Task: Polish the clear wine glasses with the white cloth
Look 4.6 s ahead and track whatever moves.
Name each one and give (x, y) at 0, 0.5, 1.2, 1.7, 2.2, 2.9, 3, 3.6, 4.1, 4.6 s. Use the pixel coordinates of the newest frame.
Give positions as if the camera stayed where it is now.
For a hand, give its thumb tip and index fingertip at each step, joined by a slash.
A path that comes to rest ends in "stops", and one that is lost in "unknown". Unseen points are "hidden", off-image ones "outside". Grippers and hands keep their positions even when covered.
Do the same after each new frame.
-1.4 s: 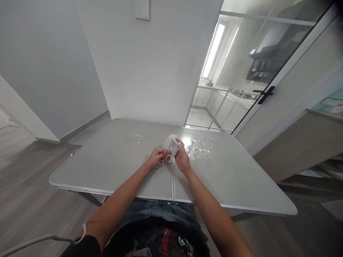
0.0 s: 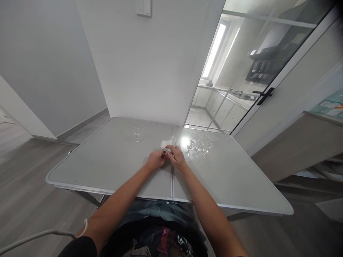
white cloth: (167, 146) (172, 154) (165, 148) (170, 149) (167, 153) (168, 161) (168, 162) (166, 157) (166, 159) (168, 160)
clear wine glass: (167, 153) (172, 151) (168, 155) (169, 151) (165, 154) (165, 147) (166, 147) (161, 145) stops
left hand: (168, 156)/(165, 157) (171, 156)/(169, 155) (169, 160)/(167, 159) (169, 152)/(166, 153) (164, 151)/(165, 156) (161, 146)/(164, 141) (164, 147)/(165, 142) (162, 145)/(161, 141) stops
right hand: (169, 152)/(165, 148) (180, 145)/(174, 141) (171, 149)/(167, 151) (178, 146)/(170, 141) (166, 152)/(168, 143) unknown

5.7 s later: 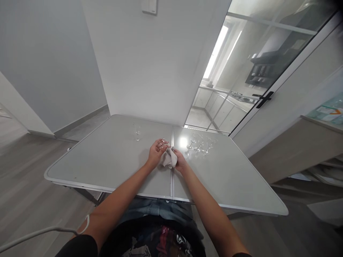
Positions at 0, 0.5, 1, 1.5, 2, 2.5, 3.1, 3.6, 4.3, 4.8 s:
white cloth: (169, 159) (169, 160) (169, 159) (169, 158) (167, 157) (167, 154) (166, 155) (170, 156) (167, 151) (166, 151)
clear wine glass: (163, 146) (163, 146) (162, 146) (162, 145) (162, 145) (161, 145) (161, 145) (162, 147) (157, 148) (153, 147)
left hand: (165, 146)/(163, 140) (165, 145)/(163, 140) (164, 145)/(162, 141) (163, 145)/(162, 141) (163, 145)/(162, 140) (164, 145)/(162, 140) (163, 145)/(162, 140) (170, 152)/(167, 145) (165, 146)/(162, 144) (163, 145)/(162, 143)
right hand: (169, 149)/(168, 151) (167, 153)/(167, 153) (166, 153)/(168, 154) (167, 151)/(168, 153) (166, 154)/(169, 154) (165, 155)/(170, 154) (165, 153)/(170, 154) (170, 147)/(169, 148) (171, 148)/(172, 149) (169, 151)/(174, 151)

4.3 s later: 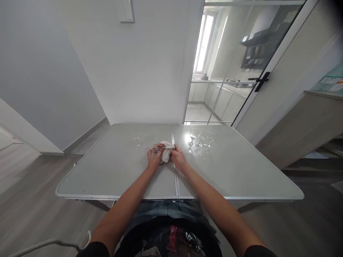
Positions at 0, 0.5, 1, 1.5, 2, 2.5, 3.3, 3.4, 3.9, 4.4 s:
white cloth: (167, 152) (165, 152) (167, 149) (165, 152) (165, 154) (166, 153) (166, 157) (167, 156) (167, 153) (172, 141)
clear wine glass: (156, 151) (152, 150) (153, 152) (154, 151) (152, 149) (151, 149) (151, 148) (150, 148) (151, 147) (167, 151)
left hand: (164, 148)/(161, 146) (162, 147)/(161, 145) (164, 148)/(163, 146) (165, 148)/(164, 147) (163, 147)/(162, 146) (163, 147)/(161, 146) (163, 147)/(161, 147) (163, 147)/(162, 147) (163, 147)/(162, 147) (169, 158)/(174, 155)
right hand: (170, 148)/(171, 149) (167, 151)/(174, 151) (167, 152)/(173, 151) (167, 153)/(172, 151) (168, 154)/(172, 152) (169, 155)/(173, 153) (168, 156)/(173, 154) (169, 155)/(173, 153) (169, 155)/(173, 152) (168, 152)/(169, 150)

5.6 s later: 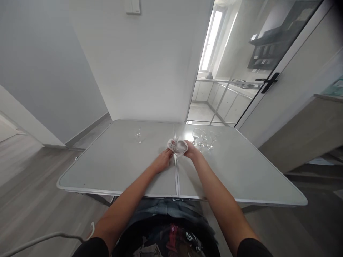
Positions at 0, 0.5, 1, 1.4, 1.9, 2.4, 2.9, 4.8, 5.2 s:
white cloth: (178, 147) (159, 154) (166, 148) (170, 147) (165, 153) (181, 170) (196, 162) (203, 172) (189, 163)
clear wine glass: (176, 146) (163, 138) (169, 141) (170, 138) (162, 139) (177, 149) (202, 143) (196, 145) (196, 145)
clear wine glass: (139, 136) (139, 136) (139, 136) (139, 136) (139, 136) (139, 136) (139, 136) hidden (153, 141)
right hand: (175, 140)/(173, 143) (164, 147)/(168, 136) (170, 135)/(170, 132) (176, 130)/(169, 132) (169, 144)/(165, 141) (173, 152)/(174, 150) (199, 146)/(199, 145) (210, 162)/(219, 159) (197, 155)/(192, 147)

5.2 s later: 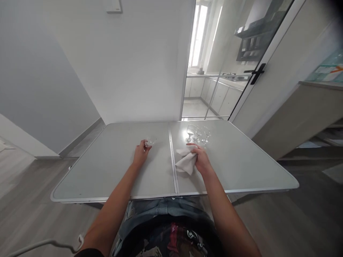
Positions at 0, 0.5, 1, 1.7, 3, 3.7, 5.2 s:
white cloth: (186, 161) (163, 147) (161, 152) (161, 144) hidden (161, 150) (161, 147)
clear wine glass: (149, 143) (151, 145) (149, 144) (156, 149) stops
left hand: (150, 147)/(148, 143) (158, 148)/(154, 147) (153, 147)/(150, 145) (158, 154)/(154, 147) stops
right hand: (193, 152)/(188, 145) (170, 141)/(165, 134) (166, 143)/(167, 144) (163, 146)/(162, 138) unknown

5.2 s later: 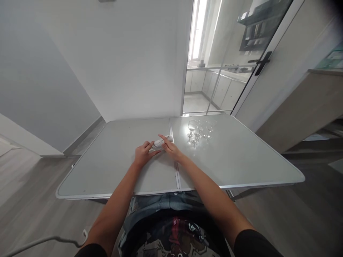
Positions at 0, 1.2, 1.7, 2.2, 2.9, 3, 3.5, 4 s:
white cloth: (161, 143) (162, 143) (160, 146) (157, 132) (160, 142) (160, 142) (160, 130) (155, 142)
clear wine glass: (158, 145) (160, 146) (164, 151) (157, 144) (165, 147) (163, 145) (159, 143) (161, 147)
left hand: (159, 151)/(155, 143) (160, 147)/(156, 152) (163, 155)/(160, 158) (157, 143)/(160, 146) (162, 151)/(159, 156) (162, 148)/(159, 154) (157, 144)/(157, 150) (161, 152)/(160, 154)
right hand: (162, 143)/(159, 136) (172, 134)/(169, 128) (176, 133)/(162, 138) (156, 151)/(153, 138) (177, 130)/(161, 137) (178, 131)/(161, 133) (154, 151)/(153, 135) (162, 139)/(159, 145)

